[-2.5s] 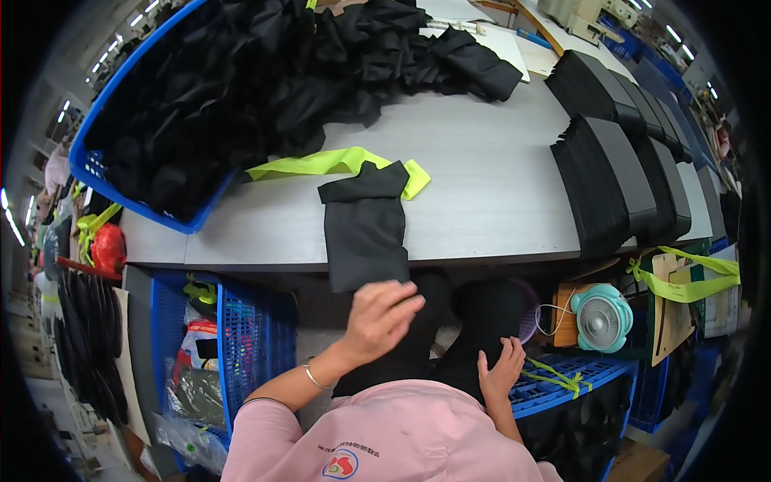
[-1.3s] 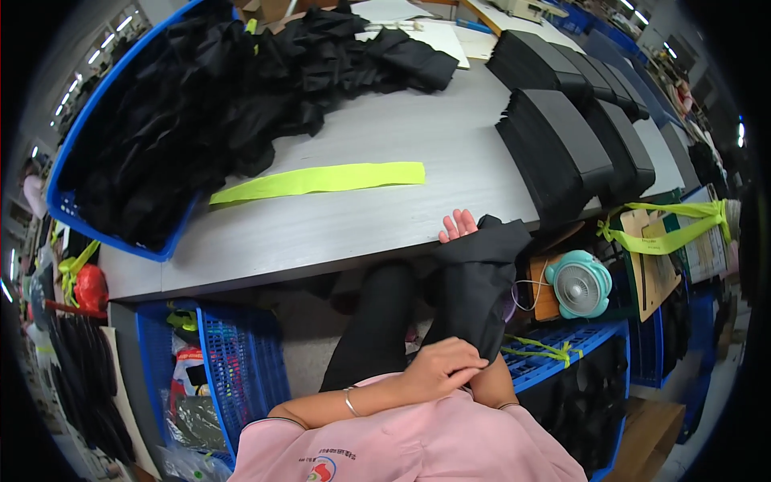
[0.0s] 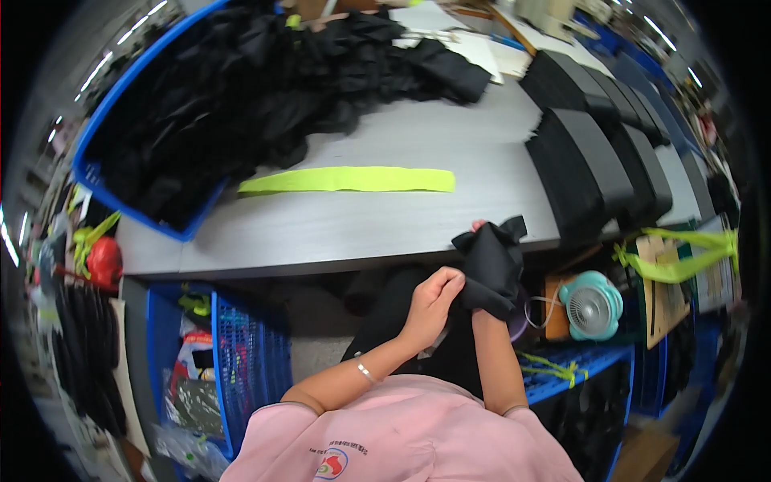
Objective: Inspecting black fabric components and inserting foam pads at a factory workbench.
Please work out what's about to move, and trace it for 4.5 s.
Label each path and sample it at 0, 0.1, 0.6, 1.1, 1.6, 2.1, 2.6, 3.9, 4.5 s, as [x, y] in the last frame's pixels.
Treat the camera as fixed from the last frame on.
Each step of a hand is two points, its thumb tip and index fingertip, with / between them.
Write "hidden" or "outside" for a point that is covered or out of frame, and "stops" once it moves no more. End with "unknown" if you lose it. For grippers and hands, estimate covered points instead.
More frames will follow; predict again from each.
black fabric sleeve with loop: [492, 265] [484, 268] [424, 261] [440, 300] [433, 330] [425, 340] [433, 374] [405, 315] [415, 315]
left hand: [461, 280]/[467, 286] [458, 249]/[462, 252] [412, 195]/[414, 206] [444, 239]/[440, 241] [449, 300]/[445, 303] [409, 284]/[423, 297] [429, 382]/[445, 376] [385, 341]/[399, 321] [402, 319]/[413, 299]
right hand: [487, 222]/[480, 225] [470, 237]/[464, 236] [409, 339]/[418, 303] [480, 294]/[497, 266] [441, 318]/[437, 303] [442, 312]/[449, 300] [400, 319]/[399, 320] [484, 299]/[469, 304] [465, 301]/[467, 279]

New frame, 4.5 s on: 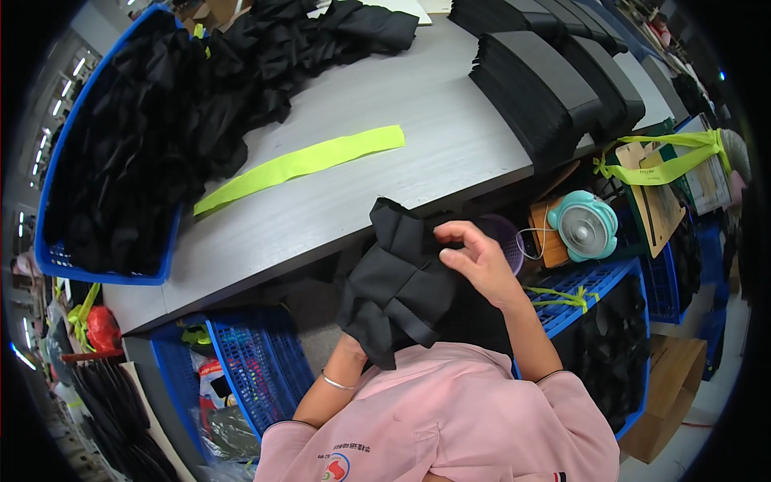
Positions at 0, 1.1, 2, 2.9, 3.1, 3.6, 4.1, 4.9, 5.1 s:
black fabric sleeve with loop: [399, 284] [394, 160] [406, 164] [419, 133] [414, 135] [415, 131] [410, 131] [409, 139] [415, 135]
left hand: [386, 293]/[393, 268] [333, 207]/[329, 192] [383, 185]/[387, 169] [338, 194]/[330, 178] [368, 177]/[353, 148] [396, 140]/[372, 132] [396, 184]/[377, 172] [383, 153]/[376, 145] [398, 171]/[372, 145]
right hand: [443, 257]/[439, 233] [471, 168]/[465, 171] [455, 183]/[441, 170] [473, 155]/[477, 148] [451, 168]/[455, 162] [431, 186]/[441, 169] [435, 176]/[442, 174] [515, 130]/[527, 119] [548, 95]/[562, 82]

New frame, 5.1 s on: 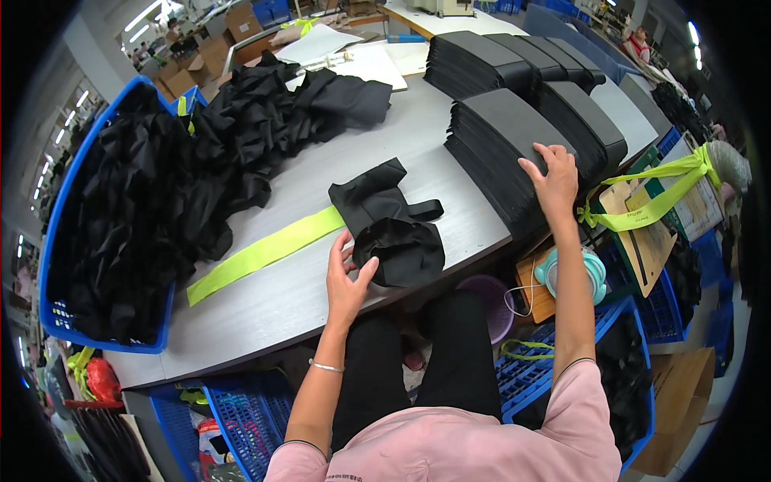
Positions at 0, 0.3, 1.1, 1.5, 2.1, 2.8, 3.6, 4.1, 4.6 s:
black fabric sleeve with loop: [389, 224] [389, 224] [389, 224] [389, 224] [388, 219] [410, 228] [424, 282] [422, 295] [412, 294]
dark grey foam pad: [518, 129] [521, 140] [411, 347] [393, 344] [426, 315] [426, 317] hidden hidden hidden
left hand: [375, 261]/[350, 234] [379, 302]/[369, 281] [391, 357]/[438, 317] [400, 349]/[415, 333] [371, 268]/[376, 247] [388, 282]/[395, 267] [419, 377]/[414, 342] [415, 367]/[423, 343] [414, 366]/[418, 339]
right hand: [526, 163]/[539, 146] [527, 181]/[535, 184] [437, 398]/[437, 400] [443, 378]/[453, 365] [455, 343]/[453, 324] [437, 330]/[440, 307] [449, 302]/[435, 286] [454, 315]/[436, 302] [443, 315]/[425, 308]

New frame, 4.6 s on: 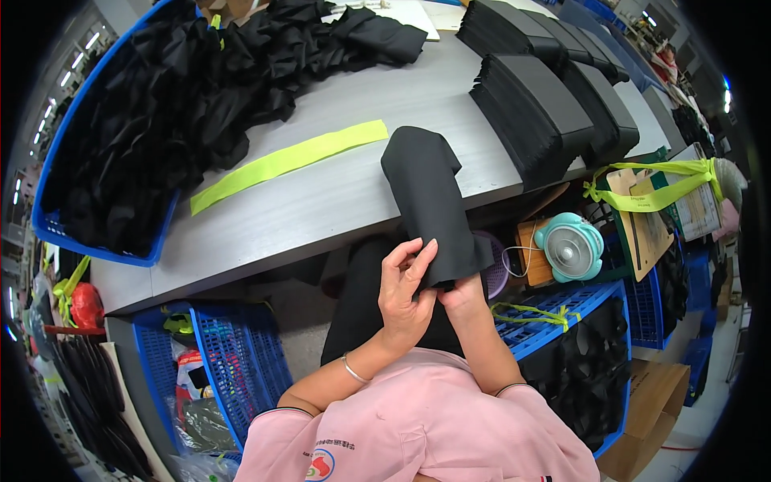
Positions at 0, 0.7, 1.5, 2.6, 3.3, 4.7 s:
black fabric sleeve with loop: [431, 205] [399, 174] [405, 150] [382, 197] [408, 305] [544, 406]
left hand: [423, 282]/[435, 246] [355, 248]/[360, 229] [390, 238]/[404, 241] [356, 199]/[338, 187] [377, 270]/[390, 265] [410, 320]/[413, 314]
right hand: [456, 235]/[438, 228] [386, 235]/[380, 222] [382, 241]/[385, 231] [380, 281]/[380, 269] [435, 291]/[430, 289] [557, 405]/[564, 411]

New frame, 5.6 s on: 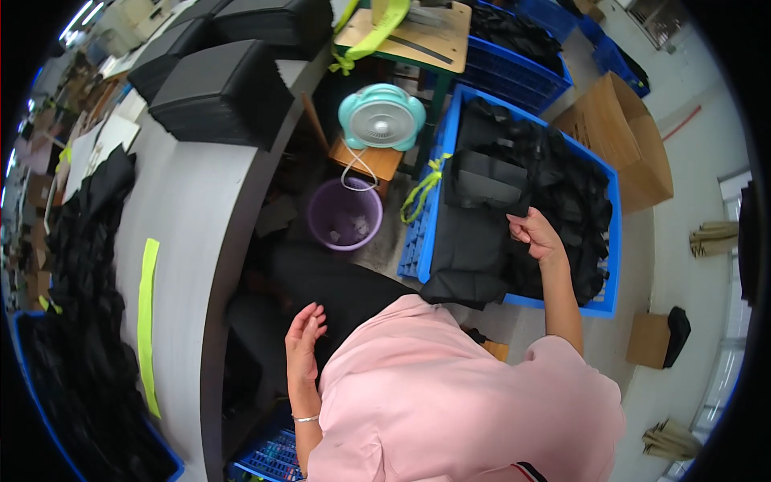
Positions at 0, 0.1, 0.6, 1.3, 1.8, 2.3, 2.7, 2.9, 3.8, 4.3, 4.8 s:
black fabric sleeve with loop: [477, 229] [445, 224] [271, 298] [267, 324] [264, 325] [259, 329] [261, 330] [258, 332] [255, 350] [243, 351] [244, 350]
left hand: [312, 319]/[312, 306] [323, 311]/[318, 290] [261, 316]/[248, 299] [256, 339]/[246, 324] [259, 346]/[250, 335] [254, 346]/[243, 334] [261, 346]/[249, 336] [234, 358]/[231, 344] [201, 336]/[201, 332] [212, 325]/[212, 320] [212, 342]/[199, 332]
right hand: [507, 216]/[514, 218] [480, 211]/[486, 209] [297, 240]/[278, 237] [259, 247]/[263, 246] [243, 261]/[256, 266] [276, 308]/[274, 309] [270, 307]/[267, 306] [278, 313]/[271, 312] [279, 324]/[274, 327] [222, 319]/[201, 303] [221, 309]/[220, 303]

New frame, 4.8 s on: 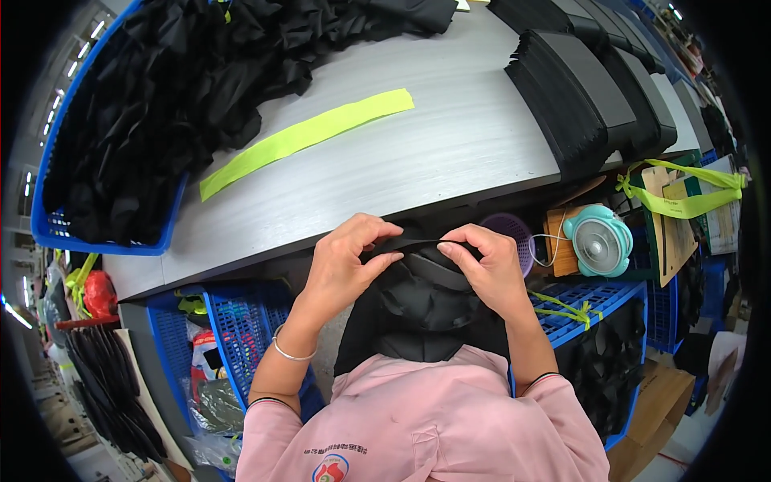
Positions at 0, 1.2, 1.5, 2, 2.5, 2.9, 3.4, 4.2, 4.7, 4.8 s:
black fabric sleeve with loop: [422, 298] [328, 229] [332, 226] [336, 232] [339, 224] [330, 213] [330, 232] [337, 225] [342, 226] [347, 226]
left hand: [393, 252]/[397, 233] [257, 214]/[259, 212] [256, 214]/[258, 213] [260, 215]/[260, 213] [258, 212]/[260, 211] [254, 215]/[256, 214] [256, 215]/[258, 211] [261, 216]/[263, 213] [267, 214]/[266, 212] [270, 215]/[269, 212]
right hand: [445, 248]/[449, 242] [461, 257]/[456, 254] [412, 250]/[408, 248] [422, 212]/[416, 206] [440, 193]/[439, 193] [403, 267]/[392, 273] [407, 282]/[406, 292] [403, 246]/[410, 262] [406, 248]/[414, 260] [411, 248]/[420, 257]

